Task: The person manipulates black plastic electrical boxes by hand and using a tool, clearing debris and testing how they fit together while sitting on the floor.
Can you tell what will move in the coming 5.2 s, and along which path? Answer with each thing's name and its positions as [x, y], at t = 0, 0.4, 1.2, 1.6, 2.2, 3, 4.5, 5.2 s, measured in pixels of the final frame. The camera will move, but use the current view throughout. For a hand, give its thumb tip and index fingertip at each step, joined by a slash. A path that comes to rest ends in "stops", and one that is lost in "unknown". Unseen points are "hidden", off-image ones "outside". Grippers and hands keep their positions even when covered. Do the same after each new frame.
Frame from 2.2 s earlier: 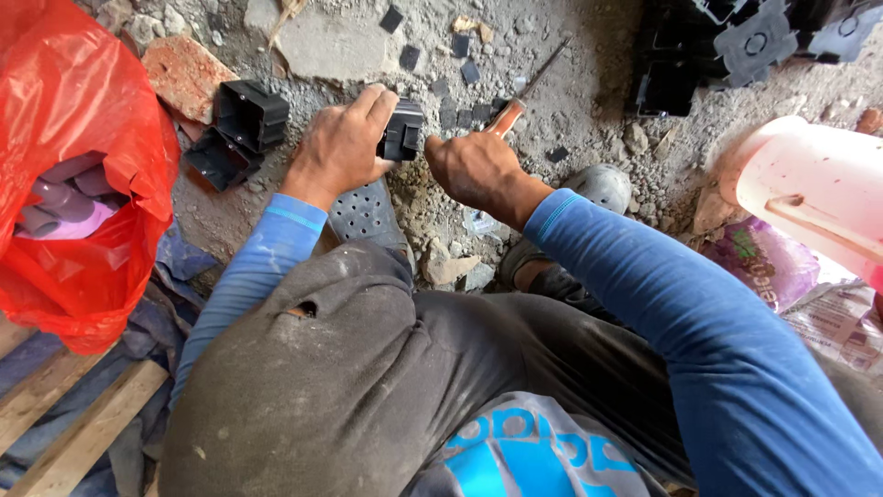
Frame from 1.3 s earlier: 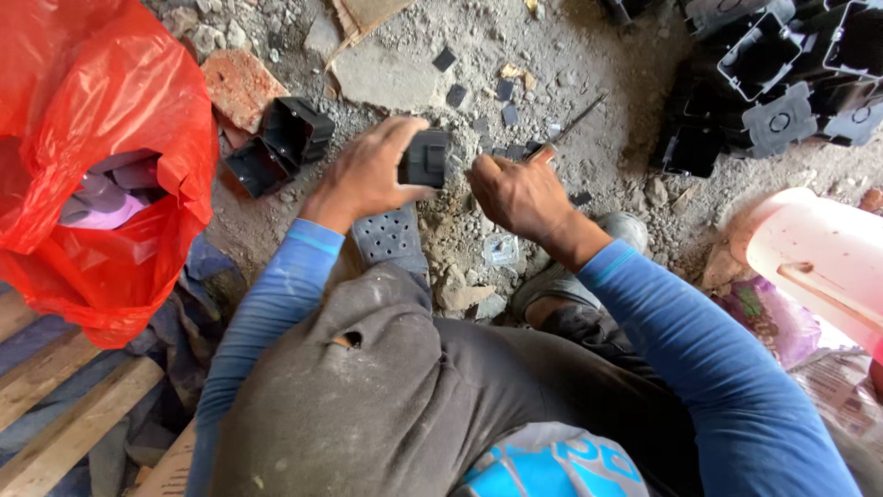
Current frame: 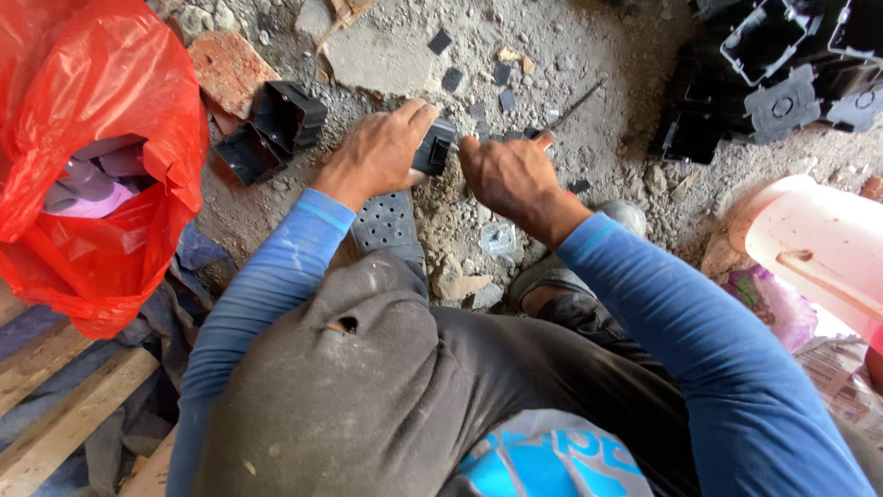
black plastic electrical box: [433, 146] [431, 145] [436, 149] [436, 150] [436, 160] [404, 109] [429, 148] [429, 163]
red utility knife: [502, 171] hidden hidden hidden hidden [526, 143] [543, 101] [543, 101]
left hand: [420, 176]/[428, 104] [416, 173]/[426, 103] [412, 162]/[425, 108] [412, 162]/[425, 113] [422, 171]/[433, 118] [418, 148]/[396, 66] [409, 103]/[430, 147] [419, 153]/[398, 94]
right hand: [463, 159]/[486, 163] [470, 151]/[484, 153] [466, 172]/[482, 167] [467, 162]/[483, 162] [477, 166]/[489, 170] [513, 139]/[513, 123] [436, 174]/[433, 100] [452, 176]/[413, 101]

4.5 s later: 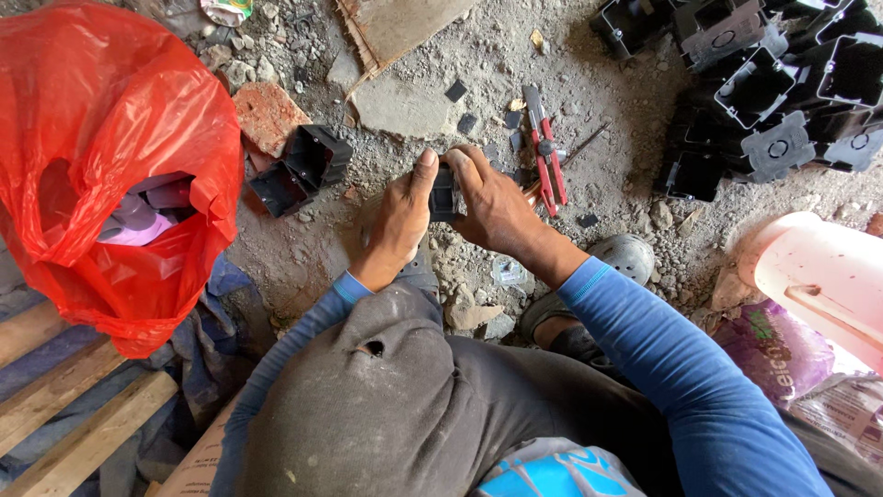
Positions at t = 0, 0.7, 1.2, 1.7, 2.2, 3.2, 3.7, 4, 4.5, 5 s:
black plastic electrical box: [444, 193] [444, 207] [444, 179] [438, 168] [442, 175] [446, 174] [447, 175] [449, 172] [446, 176] [444, 178]
red utility knife: [545, 149] [545, 149] [541, 150] [512, 190] [497, 210] hidden hidden [505, 217] [504, 225] [502, 233]
left hand: [426, 156]/[445, 191] [435, 200]/[416, 146] [451, 201]/[428, 159] [453, 201]/[418, 152] [462, 207]/[422, 148] [448, 209]/[424, 154] [452, 212]/[427, 150] [459, 208]/[424, 144] [458, 211]/[423, 153] [457, 218]/[421, 148]
right hand: [450, 216]/[447, 152] [465, 218]/[430, 153] [533, 147]/[558, 135] [493, 186]/[506, 186] [477, 204]/[492, 199] [485, 200]/[492, 210] [483, 209]/[493, 221] [478, 207]/[491, 204] [473, 212]/[491, 208] [468, 220]/[484, 213]

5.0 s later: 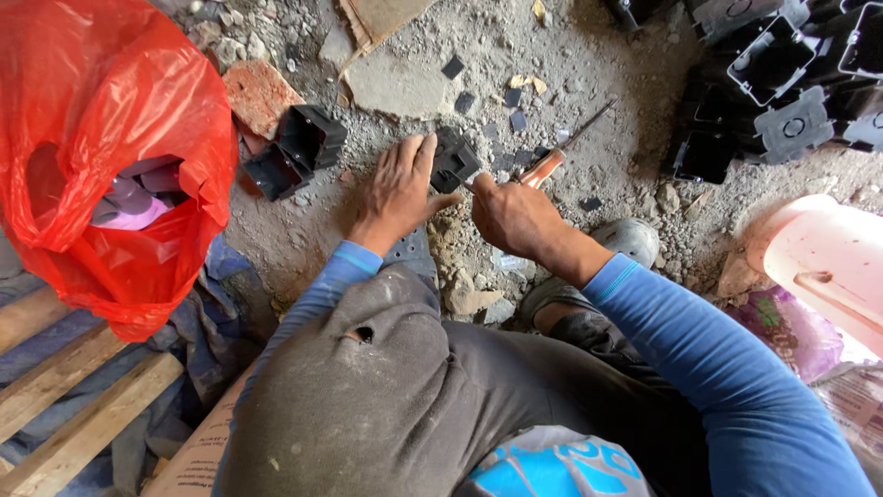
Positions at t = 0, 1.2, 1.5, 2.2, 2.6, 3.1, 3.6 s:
black plastic electrical box: [451, 162] [455, 160] [434, 150] [451, 159] [456, 160] [456, 155] [457, 180]
red utility knife: [510, 215] [512, 215] [505, 166] [502, 224] [507, 224] [518, 214] [566, 129]
left hand: [465, 202]/[428, 131] [464, 197]/[432, 131] [465, 196]/[428, 103] [458, 180]/[432, 121] [457, 178]/[431, 126] [471, 183]/[433, 123] [443, 166]/[475, 153]
right hand: [475, 204]/[491, 196] [478, 199]/[489, 194] [483, 166]/[494, 160] [477, 195]/[490, 206] [485, 205]/[500, 205] [492, 195]/[504, 203] [487, 173]/[484, 128]

